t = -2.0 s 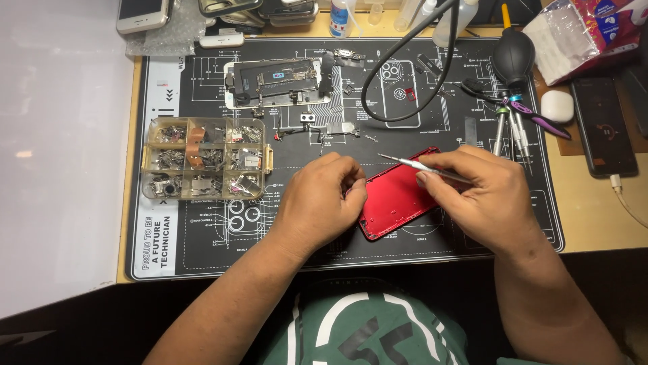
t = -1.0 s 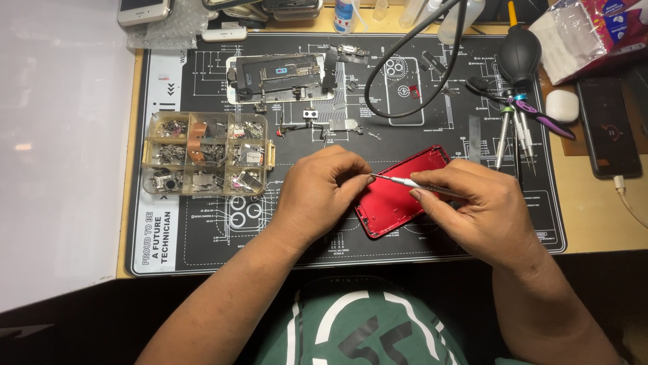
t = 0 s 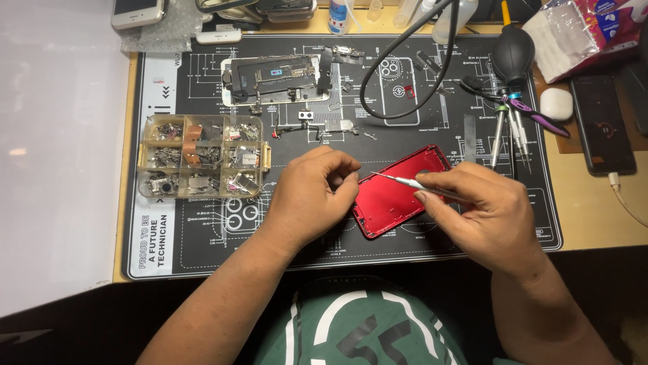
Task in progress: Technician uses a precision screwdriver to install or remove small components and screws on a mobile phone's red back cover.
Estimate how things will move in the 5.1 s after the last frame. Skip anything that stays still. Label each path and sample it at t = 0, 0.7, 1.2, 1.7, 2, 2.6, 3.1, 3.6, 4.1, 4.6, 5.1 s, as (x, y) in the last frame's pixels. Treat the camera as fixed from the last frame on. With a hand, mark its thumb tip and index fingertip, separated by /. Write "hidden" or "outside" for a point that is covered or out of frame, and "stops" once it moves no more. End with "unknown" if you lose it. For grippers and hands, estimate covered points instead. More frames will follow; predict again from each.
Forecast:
red phone back cover: (400, 192) (413, 191) stops
silver precision screwdriver: (418, 185) (424, 205) (414, 210) (408, 211) (407, 212) (403, 213) stops
left hand: (352, 179)/(358, 171) (364, 180)/(350, 190) (366, 181)/(357, 184) (359, 182)/(351, 187) (357, 184)/(352, 187) (353, 190)/(361, 172) (353, 189)/(357, 162) (354, 189)/(358, 164) (354, 187)/(358, 172) (359, 188)/(358, 183) (357, 183)/(353, 185)
right hand: (420, 194)/(420, 179) (424, 213)/(424, 198) (411, 213)/(412, 205) (409, 212)/(407, 204) (409, 213)/(406, 203) (400, 217)/(405, 204) stops

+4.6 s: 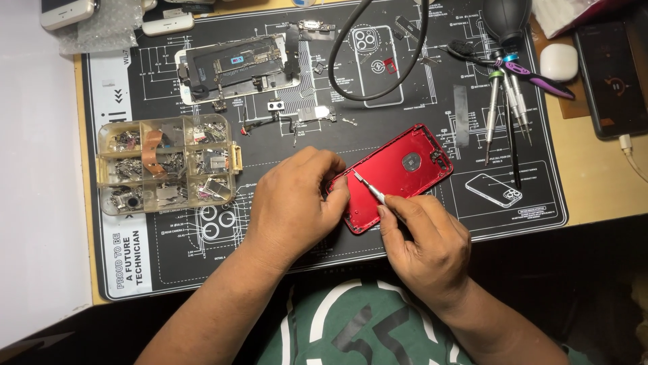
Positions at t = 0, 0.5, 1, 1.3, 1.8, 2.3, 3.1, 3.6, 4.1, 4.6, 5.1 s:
red phone back cover: (395, 178) (397, 179) (398, 179) (398, 179) (397, 177) (398, 177) (397, 177) (393, 179) (382, 181) stops
silver precision screwdriver: (386, 203) (386, 203) (384, 204) (382, 204) (385, 201) (386, 205) (385, 202) (408, 169) (392, 145) (402, 170) (384, 186)
left hand: (338, 182)/(337, 176) (336, 176)/(333, 178) (336, 176)/(332, 179) (337, 178)/(332, 179) (335, 177)/(330, 180) (335, 177)/(331, 180) (341, 177)/(339, 178) (341, 177)/(337, 178) (329, 172)/(333, 171) (332, 168)/(332, 164) (333, 167)/(335, 165)
right hand: (386, 206)/(387, 201) (386, 207)/(389, 199) (383, 210)/(384, 194) (381, 209)/(377, 195) (388, 202)/(388, 203) (380, 205)/(388, 201) (379, 204)/(384, 202) (406, 174)/(406, 172) (392, 147)/(393, 144) (399, 171)/(401, 167) (381, 190)/(381, 188)

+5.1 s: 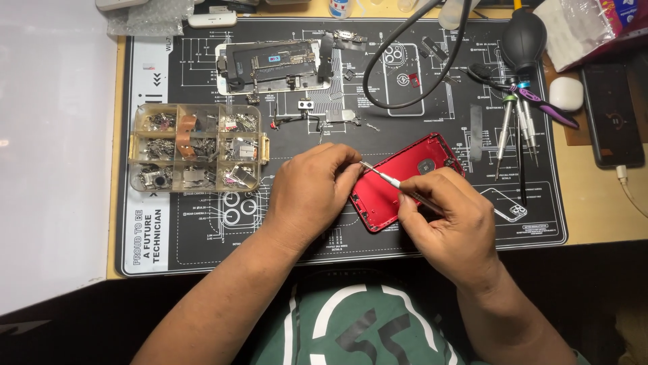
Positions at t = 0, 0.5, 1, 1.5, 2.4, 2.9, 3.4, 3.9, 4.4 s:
silver precision screwdriver: (404, 188) (406, 187) (406, 189) (404, 188) (405, 187) (398, 212) (393, 209) (388, 208) (388, 210)
left hand: (355, 167)/(357, 165) (356, 168)/(358, 164) (356, 169)/(361, 164) (357, 169)/(360, 163) (358, 170)/(358, 159) (350, 183)/(352, 184) stops
right hand: (401, 192)/(401, 189) (403, 192)/(403, 189) (401, 192)/(401, 190) (402, 193)/(400, 190) (405, 190)/(403, 188) (400, 217)/(399, 206) (397, 215)/(396, 206) (395, 219)/(390, 201) (383, 218)/(394, 209)

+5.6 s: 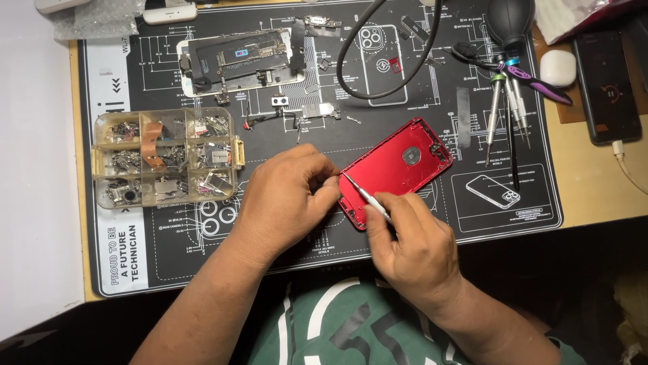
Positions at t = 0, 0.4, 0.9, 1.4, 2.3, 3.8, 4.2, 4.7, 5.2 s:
red phone back cover: (393, 174) (393, 174) (393, 173) (374, 167) (376, 163) (371, 176) (374, 182) stops
silver precision screwdriver: (375, 204) (373, 203) (374, 203) (463, 173) (474, 157) (462, 149) (468, 153) (456, 153) (447, 154)
left hand: (332, 182)/(331, 184) (332, 182)/(331, 184) (332, 181)/(332, 184) (313, 165)/(321, 158) (351, 204)/(321, 110) (329, 166)/(329, 137) (354, 114)/(347, 121) (349, 111)/(343, 120) (345, 111)/(343, 116)
right hand: (371, 209)/(375, 201) (374, 208)/(377, 205) (373, 207)/(375, 202) (457, 169)/(462, 166) (470, 157)/(475, 149) (462, 156)/(464, 145) (466, 158)/(471, 148) (454, 161)/(459, 153) (460, 153)/(467, 136)

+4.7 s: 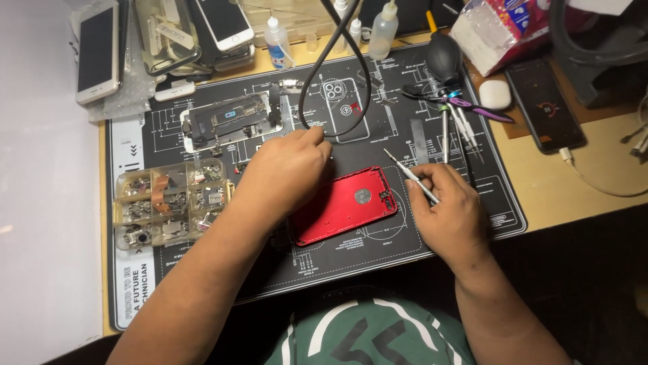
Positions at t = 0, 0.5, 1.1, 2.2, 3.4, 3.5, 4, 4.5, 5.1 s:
small metal bracket: hidden hidden (318, 133) (324, 135) (329, 128) (330, 131) (322, 138) (325, 142) (330, 161)
left hand: (317, 151)/(314, 159) (315, 152)/(315, 156) (300, 112)/(311, 123) (313, 123)/(322, 135) (326, 130)/(334, 129) (323, 130)/(332, 130) (313, 135)/(317, 135) (305, 137)/(312, 136) (305, 164)/(303, 166)
right hand: (412, 183)/(415, 176) (412, 176)/(415, 161) (319, 146)/(322, 133) (323, 138)/(325, 142) (332, 141)/(328, 135) (341, 132)/(330, 133) (329, 138)/(321, 136) (333, 142)/(337, 141) (339, 188)/(347, 185)

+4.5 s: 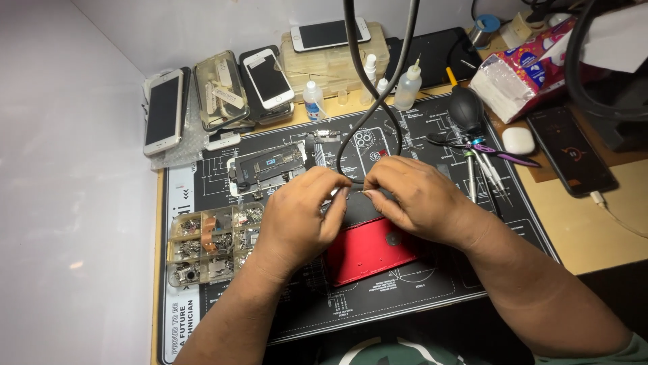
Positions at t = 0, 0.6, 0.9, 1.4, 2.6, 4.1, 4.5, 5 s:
silver precision screwdriver: hidden hidden hidden hidden hidden (447, 202) (420, 207) (393, 206)
small metal bracket: (359, 191) (363, 206) (364, 213) (367, 224) (368, 223) hidden hidden hidden
left hand: (344, 189)/(349, 187) (340, 210)/(338, 211) (344, 215)/(345, 212) (359, 226)/(358, 217) (359, 226)/(354, 227) (360, 228)/(355, 230) (358, 230)/(356, 230) (338, 202)/(337, 206)
right hand: (368, 192)/(371, 190) (371, 232)/(378, 229) (371, 227)/(376, 224) (372, 229)/(378, 224) (376, 223)/(380, 221) (446, 201)/(445, 199) (421, 210)/(417, 204) (396, 207)/(390, 200)

